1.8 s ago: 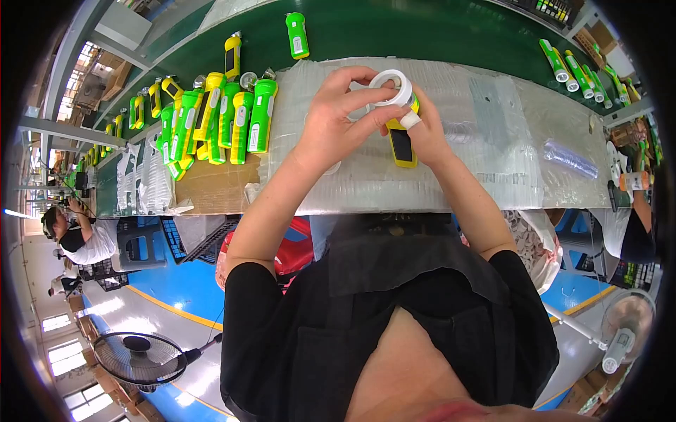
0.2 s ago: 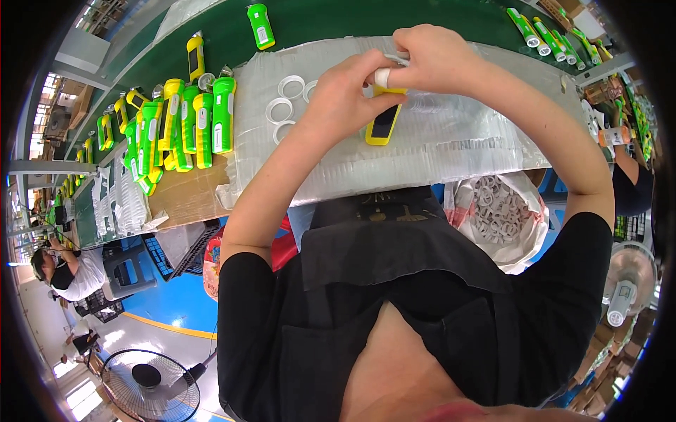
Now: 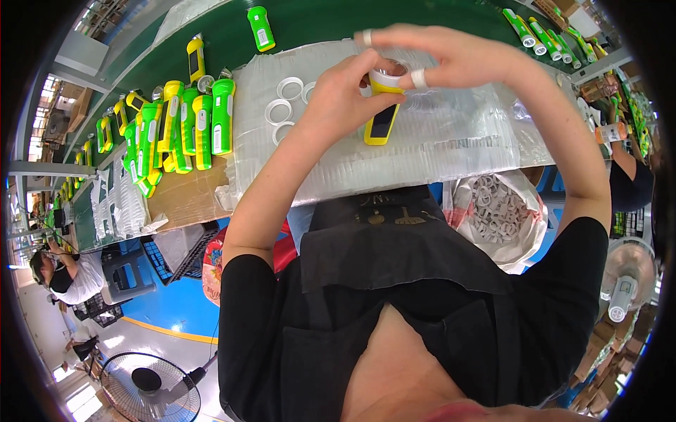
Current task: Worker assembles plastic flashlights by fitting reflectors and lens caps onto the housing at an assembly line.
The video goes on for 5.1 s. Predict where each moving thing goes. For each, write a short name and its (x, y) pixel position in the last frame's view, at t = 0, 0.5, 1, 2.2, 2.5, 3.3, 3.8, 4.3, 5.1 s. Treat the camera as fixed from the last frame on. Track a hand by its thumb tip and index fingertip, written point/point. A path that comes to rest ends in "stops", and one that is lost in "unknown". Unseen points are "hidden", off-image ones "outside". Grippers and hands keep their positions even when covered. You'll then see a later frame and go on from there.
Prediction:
yellow and green flashlight: (382, 111) (381, 111) (378, 57) (519, 22) stops
green and yellow flashlight: (261, 28) (261, 28) (261, 28) (391, 140) (388, 169) (441, 157) (401, 158) (375, 103) (368, 107)
white plastic ring cap: (388, 72) (391, 65) (397, 36) (529, 37) stops
white plastic ring cap: (311, 93) (311, 93) (311, 93) (311, 93) (311, 93) (311, 93) (311, 93) (311, 93) (349, 65)
left hand: (400, 100)/(385, 72) (400, 99)/(389, 70) (382, 95)/(375, 64) (360, 84)/(358, 60) (350, 98)/(366, 104) (402, 112)/(397, 85) (381, 127)/(397, 108) (331, 95)/(326, 64) (360, 94)/(355, 69)
right hand: (393, 90)/(393, 60) (385, 74)/(404, 56) (402, 40)/(389, 32) (389, 110)/(362, 105) (378, 148)/(354, 139) (443, 114)/(424, 106) (387, 121)/(370, 115) (373, 71)/(354, 60) (364, 72)/(347, 57)

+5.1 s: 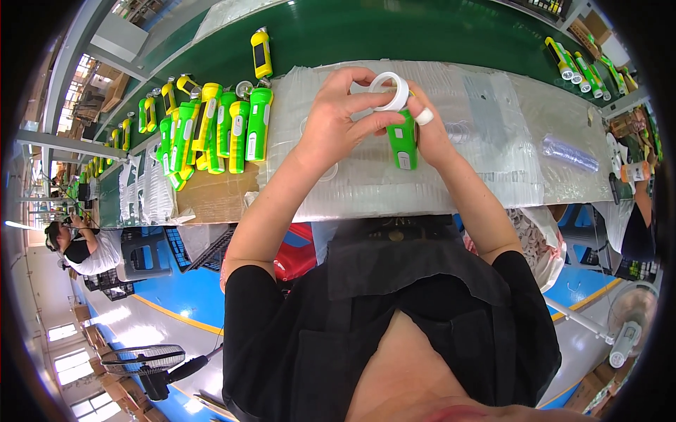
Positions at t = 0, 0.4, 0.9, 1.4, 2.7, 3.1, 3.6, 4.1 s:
green and yellow flashlight: (402, 135) (412, 140) (415, 146) (410, 150) (415, 157) (415, 155) (420, 178) (462, 25)
yellow and green flashlight: (261, 54) (261, 54) (261, 54) (261, 54) (261, 54) (261, 54) (261, 54) (284, 35)
white plastic ring cap: (388, 92) (421, 102) (430, 111) (429, 99) (431, 109) (435, 109) (479, 150) (490, 36)
left hand: (395, 121)/(393, 96) (418, 131)/(418, 100) (435, 138)/(430, 109) (437, 128)/(428, 100) (442, 128)/(431, 101) (444, 131)/(434, 103) (434, 213)/(457, 172) (321, 44)/(303, 21)
right hand: (402, 99)/(386, 81) (433, 115)/(431, 87) (447, 125)/(435, 97) (427, 108)/(458, 86) (435, 112)/(443, 83) (432, 108)/(443, 88) (480, 166)/(456, 115) (491, 33)/(495, 33)

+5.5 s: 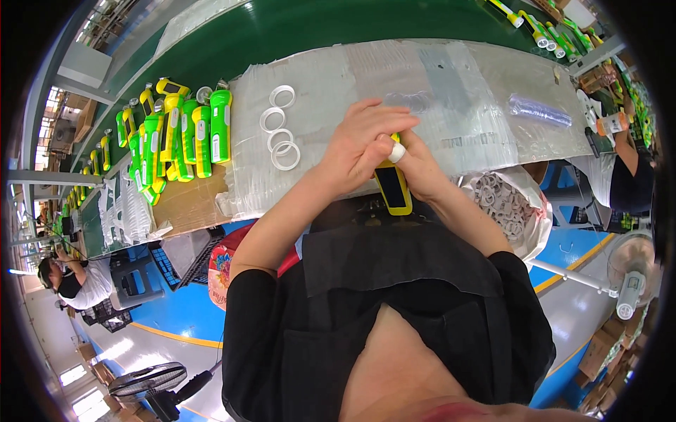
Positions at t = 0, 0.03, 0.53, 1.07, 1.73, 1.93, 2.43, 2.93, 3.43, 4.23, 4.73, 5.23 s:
yellow and green flashlight: (393, 179) (395, 178) (434, 154) (373, 151) (335, 105) (335, 104) (337, 116) (345, 112) (353, 114) (368, 117) (358, 118) (346, 163)
white plastic ring cap: (282, 97) (282, 97) (282, 97) (282, 97) (283, 95) (290, 55) (370, 56) (323, 74) (359, 76) (374, 77) (358, 75) (339, 109)
left hand: (392, 138)/(413, 118) (395, 138)/(416, 114) (394, 111)/(390, 85) (362, 127)/(379, 107) (294, 100)/(292, 77) (302, 61)/(292, 44) (374, 71)/(364, 59) (337, 105)/(333, 82) (363, 109)/(360, 78) (389, 100)/(378, 72) (369, 102)/(359, 74) (376, 121)/(362, 74)
right hand: (380, 134)/(365, 122) (384, 131)/(370, 118) (440, 110)/(418, 105) (367, 124)/(352, 114) (334, 84)/(327, 72) (330, 91)/(325, 75) (325, 104)/(320, 85) (335, 91)/(325, 71) (373, 85)/(359, 47) (372, 76)/(386, 51) (363, 89)/(360, 48) (348, 195)/(346, 182)

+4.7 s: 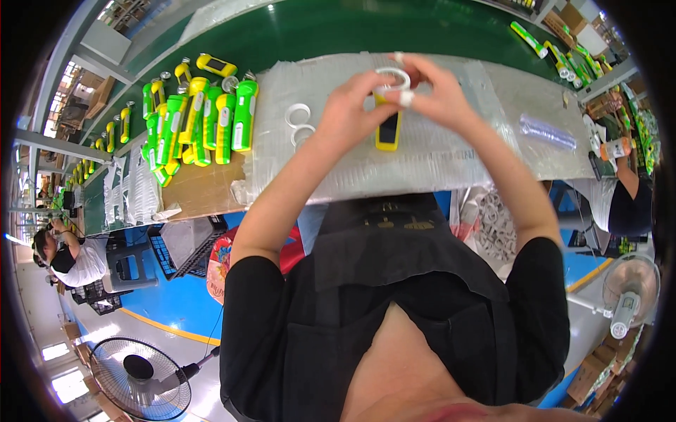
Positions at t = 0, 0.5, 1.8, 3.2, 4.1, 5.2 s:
yellow and green flashlight: (389, 119) (384, 160) (371, 86) (535, 43) stops
green and yellow flashlight: (244, 115) (244, 115) (244, 115) (404, 170) (451, 168) (386, 113)
white plastic ring cap: (392, 80) (380, 104) (377, 67) (527, 46) hidden hidden
left hand: (398, 107)/(391, 80) (411, 121)/(402, 78) (386, 83)/(361, 28) (402, 95)/(420, 91) (420, 123)/(419, 98) (330, 102)/(318, 78)
right hand: (393, 95)/(394, 57) (372, 190)/(370, 178) (377, 73)/(369, 53) (396, 155)/(383, 138) (462, 128)/(449, 120) (380, 85)/(369, 73)

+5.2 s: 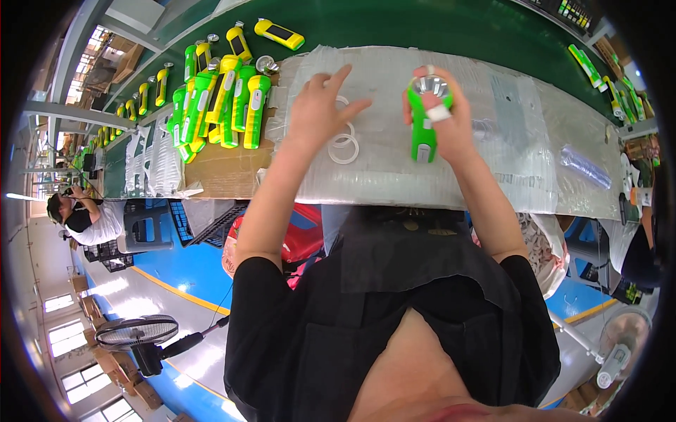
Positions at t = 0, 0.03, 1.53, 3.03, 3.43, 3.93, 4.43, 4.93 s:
green and yellow flashlight: (426, 122) (422, 123) (437, 131) (425, 148) (427, 150) (429, 145) (414, 151) (467, 31)
white plastic ring cap: (337, 108) (337, 106) (442, 94) (443, 101) (447, 108) (448, 102) (416, 100) (460, 44)
left hand: (366, 100)/(356, 72) (355, 105)/(346, 81) (444, 126)/(435, 93) (455, 122)/(447, 94) (455, 124)/(446, 96) (452, 120)/(446, 93) (438, 105)/(436, 87) (375, 32)/(354, 6)
right hand: (424, 94)/(413, 76) (419, 92)/(410, 74) (453, 116)/(438, 86) (452, 115)/(464, 83) (435, 115)/(462, 87) (440, 110)/(458, 81) (396, 162)/(401, 145) (483, 41)/(465, 19)

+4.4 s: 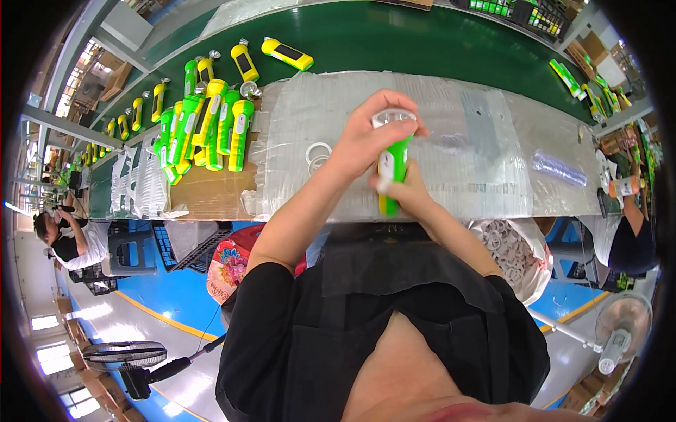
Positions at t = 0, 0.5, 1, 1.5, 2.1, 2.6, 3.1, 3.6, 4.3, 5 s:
green and yellow flashlight: (392, 169) (442, 56) (518, 68) stops
yellow and green flashlight: (287, 54) (287, 54) (363, 51) (418, 187) (457, 197) (456, 195) (404, 203) (398, 140) (401, 146) (410, 150)
white plastic ring cap: (393, 122) (436, 67) (522, 83) stops
white plastic ring cap: (323, 169) (323, 169) (323, 169) (323, 169) (323, 169) (323, 169) (323, 169) (325, 169) (392, 108) (420, 120)
left hand: (414, 126)/(412, 110) (356, 60)/(338, 35) (383, 85)/(375, 67) (410, 119)/(416, 125) (443, 146)/(446, 124) (442, 154)/(449, 128) (395, 168)/(411, 153) (336, 177)/(333, 146) (391, 135)/(396, 112) (425, 146)/(415, 118)
right hand: (376, 182)/(380, 166) (458, 63)/(441, 44) (443, 69)/(434, 67) (418, 170)/(392, 161) (472, 157)/(456, 143) (463, 158)/(443, 146) (401, 164)/(384, 158) (399, 111)/(390, 95) (398, 116)/(388, 93) (430, 133)/(417, 107)

